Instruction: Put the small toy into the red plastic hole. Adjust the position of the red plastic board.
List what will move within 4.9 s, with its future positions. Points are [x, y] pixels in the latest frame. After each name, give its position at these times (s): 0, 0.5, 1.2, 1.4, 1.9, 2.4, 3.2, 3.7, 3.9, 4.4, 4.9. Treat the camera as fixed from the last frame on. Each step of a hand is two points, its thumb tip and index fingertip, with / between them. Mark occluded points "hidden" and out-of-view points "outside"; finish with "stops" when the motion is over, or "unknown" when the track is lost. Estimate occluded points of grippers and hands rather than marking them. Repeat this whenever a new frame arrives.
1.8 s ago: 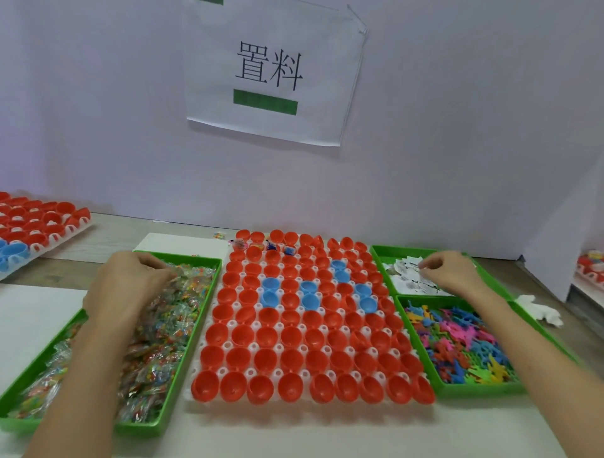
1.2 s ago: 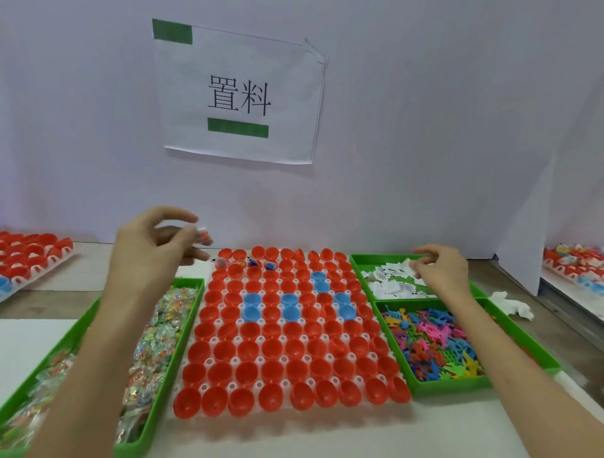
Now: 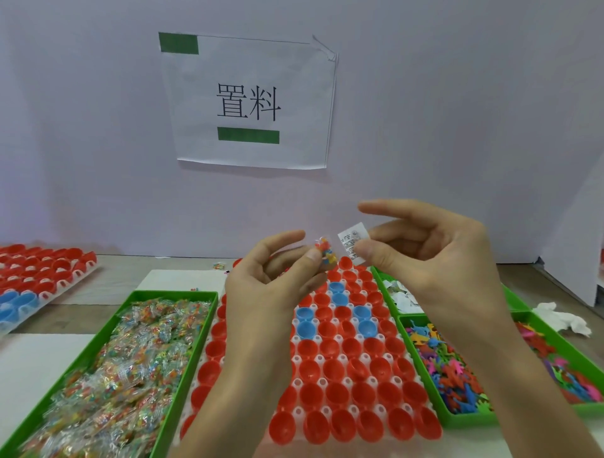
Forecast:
small white sachet: [355, 242] [339, 248] [332, 257] [334, 259] [330, 258] [330, 259] [333, 261] [338, 268] [341, 270] [346, 269] [347, 289]
small blue plastic toy: hidden hidden hidden hidden hidden hidden hidden [419, 274] [386, 267] [352, 269] [348, 279]
left hand: [317, 253]/[305, 230] [340, 256]/[341, 236] [321, 254]/[330, 237] [324, 257]/[333, 240] [321, 254]/[329, 237] [321, 255]/[330, 239] [323, 259]/[332, 242] [329, 261]/[338, 249] [333, 261]/[340, 252] [344, 262]/[357, 251] [356, 286]/[347, 248]
right hand: [359, 247]/[361, 208] [339, 255]/[343, 228] [421, 346]/[419, 341] [423, 349]/[420, 341] [434, 331]/[427, 331] [433, 342]/[433, 341] [431, 347]/[428, 342] [419, 281]/[417, 275] [393, 277]/[388, 272] [358, 272]/[357, 276] [342, 288]/[336, 255]

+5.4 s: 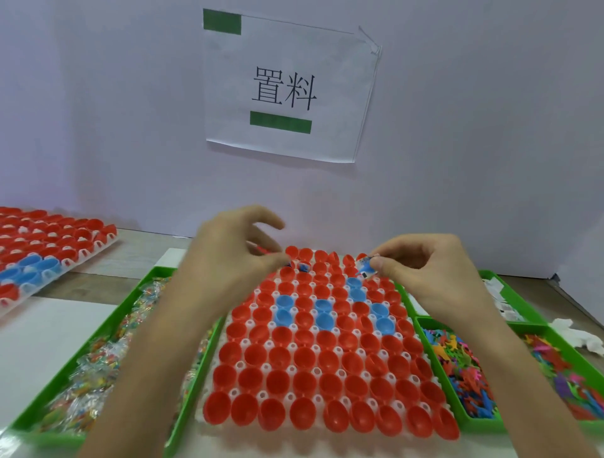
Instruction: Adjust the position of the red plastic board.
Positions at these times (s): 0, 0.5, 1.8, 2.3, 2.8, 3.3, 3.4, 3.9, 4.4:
small white sachet: [365, 270] [319, 259] [319, 265] [321, 265] hidden hidden hidden hidden hidden
small blue plastic toy: [367, 267] [319, 261] [319, 269] stops
left hand: [291, 258]/[291, 228] [219, 311]/[211, 296] [210, 292]/[207, 298] stops
right hand: [367, 260]/[369, 261] [316, 251]/[317, 252] [319, 255]/[318, 259] [317, 255]/[313, 257] [310, 248]/[313, 250] [316, 265]/[313, 261] [318, 262]/[315, 259] stops

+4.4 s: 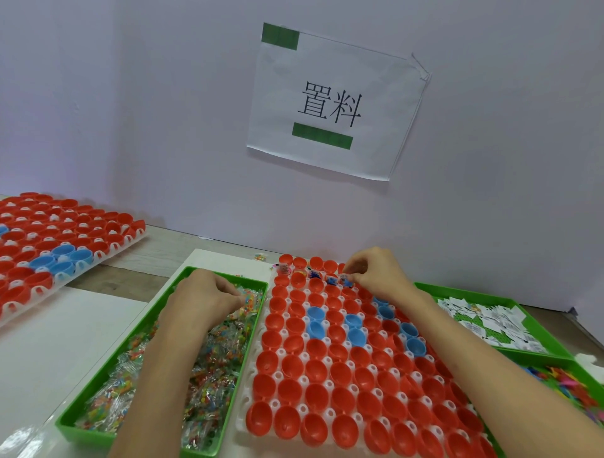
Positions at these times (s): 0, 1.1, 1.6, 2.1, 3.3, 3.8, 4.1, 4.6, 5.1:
clear-wrapped candy packet: hidden [267, 281] [364, 278] [418, 291] hidden hidden hidden hidden hidden
small white sachet: hidden hidden hidden [488, 275] [444, 303] [442, 306] [440, 303] [437, 300] [447, 296]
small red plastic toy: hidden hidden hidden hidden hidden hidden hidden [489, 307] [460, 292]
left hand: [246, 297]/[244, 302] [264, 269]/[262, 281] [349, 266]/[379, 260] [404, 286]/[427, 270] [428, 295]/[472, 286] [425, 300]/[455, 306] [425, 296]/[463, 294] [424, 295]/[457, 288] [442, 291]/[467, 275]
right hand: [349, 275]/[343, 271] [472, 331]/[468, 322] [457, 329]/[463, 328] [496, 275]/[497, 259] [478, 384]/[478, 377] [480, 378]/[468, 366] [475, 347]/[478, 351] [486, 315]/[484, 306] [456, 288]/[455, 282]

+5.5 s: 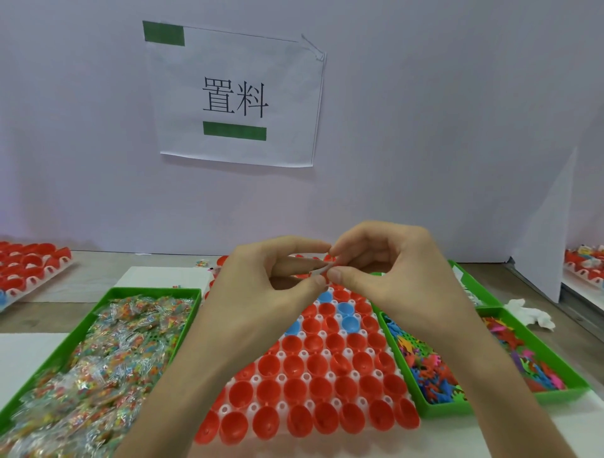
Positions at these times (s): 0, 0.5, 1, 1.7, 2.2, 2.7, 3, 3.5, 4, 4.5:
small white sachet: [321, 270] [299, 254] [299, 242] hidden hidden [301, 273] stops
small red plastic toy: [329, 259] [305, 254] [299, 246] [300, 272] [298, 272] [301, 276] stops
left hand: [327, 277]/[341, 246] [296, 261]/[295, 225] [206, 245]/[204, 229] [150, 232]/[157, 222] [150, 235]/[156, 226] [172, 326]/[178, 310] [180, 338]/[172, 332] [173, 334]/[174, 324] [156, 316]/[165, 316] [217, 249]/[230, 247]
right hand: [325, 274]/[328, 257] [298, 258]/[299, 250] [294, 243]/[299, 243] [302, 275]/[299, 274] [299, 270]/[299, 270] [353, 250]/[353, 258] [411, 294]/[409, 294] [409, 292]/[411, 301] [401, 287]/[399, 288] [392, 270]/[398, 271]

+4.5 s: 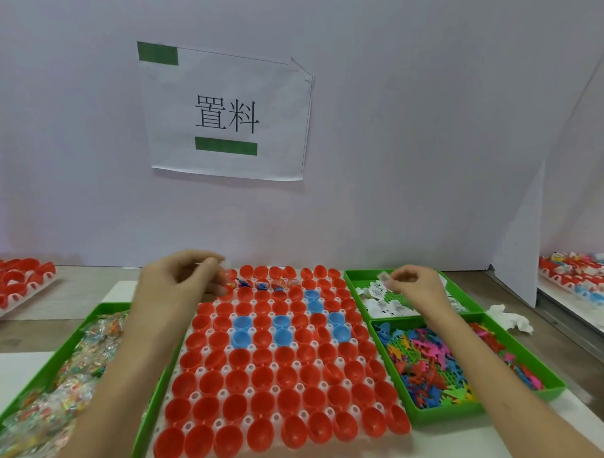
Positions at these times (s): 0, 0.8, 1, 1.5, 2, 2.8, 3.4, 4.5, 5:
clear-wrapped candy packet: [223, 276] [264, 272] [276, 271] [311, 267] [308, 271] [313, 271] [296, 257] [311, 274] [313, 260]
small white sachet: [385, 278] [336, 272] [330, 277] [323, 275] [319, 278] [326, 276] [310, 259] [324, 271] [320, 270]
small yellow plastic toy: hidden hidden hidden hidden hidden [369, 273] [327, 261] [316, 284] [316, 266]
left hand: [212, 261]/[224, 259] [334, 269]/[334, 267] [329, 277]/[331, 270] [316, 274]/[318, 265] [313, 277]/[314, 270] [320, 274]/[323, 272] [302, 258]/[303, 255] [317, 279]/[330, 271] [323, 281]/[326, 268]
right hand: [380, 279]/[386, 279] [322, 281]/[332, 270] [341, 287]/[341, 275] [408, 334]/[402, 332] [413, 340]/[403, 338] [368, 272]/[362, 278] [338, 259]/[324, 251] [326, 284]/[323, 269] [326, 278]/[325, 268]

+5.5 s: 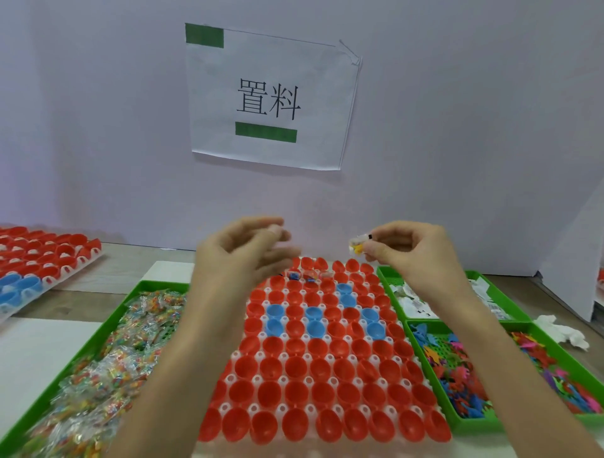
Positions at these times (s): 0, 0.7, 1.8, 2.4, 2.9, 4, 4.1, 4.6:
small white sachet: [361, 241] [343, 273] [341, 277] [341, 277] [341, 277] hidden hidden hidden
small yellow plastic toy: [358, 248] [343, 276] [341, 280] [341, 280] [341, 280] hidden hidden hidden
small white sachet: hidden hidden hidden hidden [441, 296] [356, 275] [360, 273] [375, 266]
left hand: [279, 231]/[285, 222] [184, 188]/[188, 178] [209, 269]/[218, 265] [197, 321]/[200, 321] [218, 246]/[215, 245] [359, 246]/[349, 236] [367, 240]/[354, 235] [372, 262]/[374, 259]
right hand: [361, 244]/[367, 238] [343, 271]/[344, 268] [401, 252]/[398, 254] [424, 309]/[431, 311] [435, 291]/[440, 309] [350, 280]/[370, 272] [355, 278]/[373, 266] [393, 264]/[393, 262]

